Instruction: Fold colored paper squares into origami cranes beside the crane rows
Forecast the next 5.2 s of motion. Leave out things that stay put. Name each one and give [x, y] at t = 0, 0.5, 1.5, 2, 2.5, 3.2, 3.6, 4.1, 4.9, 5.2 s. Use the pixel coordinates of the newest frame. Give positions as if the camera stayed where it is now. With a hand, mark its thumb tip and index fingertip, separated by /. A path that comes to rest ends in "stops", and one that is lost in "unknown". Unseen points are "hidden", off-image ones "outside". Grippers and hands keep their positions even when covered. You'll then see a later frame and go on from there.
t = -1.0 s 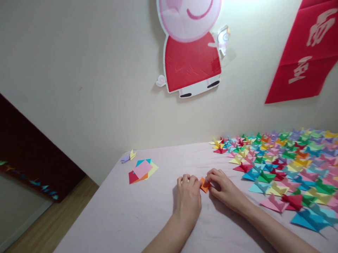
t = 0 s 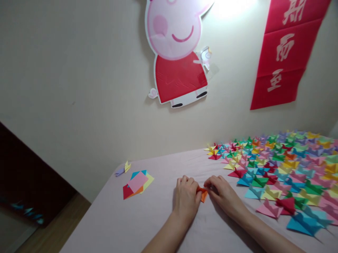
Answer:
orange origami paper: [203, 193] [201, 192] [201, 192] [200, 194] [200, 194] [196, 182] [197, 188] [199, 187] [201, 192] [201, 191]
left hand: [199, 190]/[199, 193] [198, 187]/[198, 191] [196, 188]/[199, 189] [196, 184]/[201, 188] [197, 185]/[199, 189] [197, 186]/[193, 175] [196, 190]/[198, 180] [195, 192]/[197, 181] [201, 205]/[199, 191] [202, 205]/[202, 193]
right hand: [211, 190]/[206, 191] [206, 188]/[205, 191] [206, 188]/[204, 191] [205, 188]/[203, 189] [203, 188]/[203, 190] [202, 180]/[203, 184] [201, 187]/[197, 187] [202, 187]/[199, 188] [204, 184]/[198, 183] [202, 182]/[198, 183]

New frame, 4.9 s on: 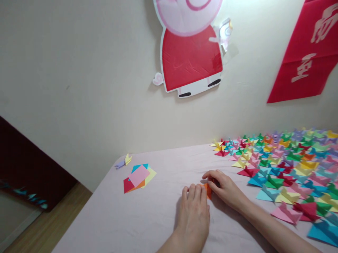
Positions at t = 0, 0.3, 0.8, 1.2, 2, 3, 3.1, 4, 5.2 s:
orange origami paper: [208, 190] [207, 189] [208, 190] [202, 188] [208, 189] [200, 189] [203, 191] [204, 192] [211, 202]
left hand: [207, 204]/[205, 188] [208, 204]/[208, 191] [208, 204]/[209, 188] [210, 204]/[210, 188] [212, 203]/[210, 188] [224, 214]/[207, 190] [222, 216]/[206, 191] [215, 219]/[200, 196] [199, 211]/[210, 197]
right hand: [211, 182]/[204, 181] [209, 180]/[204, 181] [207, 177]/[205, 178] [208, 181]/[206, 178] [211, 177]/[208, 174] [207, 180]/[206, 174] [209, 180]/[206, 174] [209, 179]/[205, 173] [211, 185]/[206, 183]

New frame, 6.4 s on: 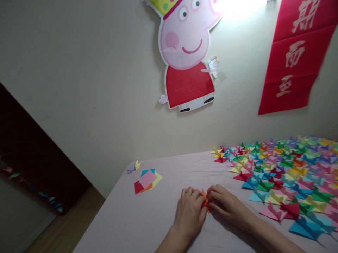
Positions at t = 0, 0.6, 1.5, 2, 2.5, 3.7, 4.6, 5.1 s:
left hand: [205, 206]/[209, 204] [206, 198]/[206, 201] [203, 196]/[203, 198] [202, 195]/[204, 198] [203, 196]/[204, 199] [203, 193]/[205, 197] [202, 193]/[204, 197] [200, 194]/[206, 197]
right hand: [208, 202]/[210, 207] [211, 198]/[212, 202] [210, 197]/[208, 199] [210, 198]/[208, 199] [208, 194]/[207, 200] [207, 195]/[208, 198] [210, 200]/[209, 198] [209, 197]/[209, 198]

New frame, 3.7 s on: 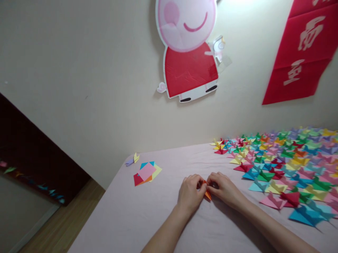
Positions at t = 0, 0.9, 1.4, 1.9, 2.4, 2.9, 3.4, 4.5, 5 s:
left hand: [203, 184]/[205, 188] [202, 185]/[205, 188] [200, 185]/[206, 188] [198, 191]/[204, 188] [198, 191]/[203, 189] [198, 190]/[203, 190] [199, 190]/[203, 188] [204, 189]/[202, 188] [203, 189]/[202, 189]

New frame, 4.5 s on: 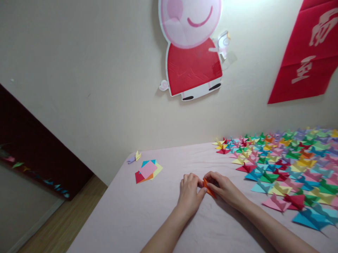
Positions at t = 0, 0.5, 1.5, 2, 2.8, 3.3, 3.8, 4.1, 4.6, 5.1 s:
left hand: [205, 188]/[203, 188] [204, 188]/[203, 189] [203, 187]/[203, 189] [203, 186]/[204, 188] [203, 193]/[206, 189] [210, 210]/[211, 199] [218, 212]/[211, 194] [209, 206]/[209, 196] [229, 221]/[214, 195] [231, 221]/[216, 196]
right hand: [208, 183]/[206, 183] [206, 183]/[205, 185] [203, 181]/[207, 188] [206, 180]/[207, 185] [207, 181]/[210, 186] [206, 182]/[208, 186] [211, 179]/[211, 185] [214, 181]/[215, 186] [217, 184]/[216, 180] [220, 182]/[212, 176]

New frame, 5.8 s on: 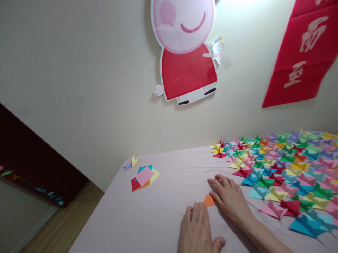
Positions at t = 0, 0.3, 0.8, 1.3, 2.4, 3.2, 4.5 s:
orange origami paper: [209, 201] [208, 201] [208, 199] [211, 199] [210, 197] [208, 203] [203, 187]
left hand: [225, 240]/[206, 207] [221, 240]/[203, 207] [232, 232]/[213, 203] [223, 230]/[211, 206] [207, 201]/[211, 197] [204, 198]/[207, 203] [196, 188]/[199, 193]
right hand: [214, 190]/[209, 182] [214, 190]/[209, 182] [213, 190]/[210, 180] [222, 191]/[210, 187] [213, 198]/[213, 200] [208, 197]/[211, 202] [205, 185]/[207, 194]

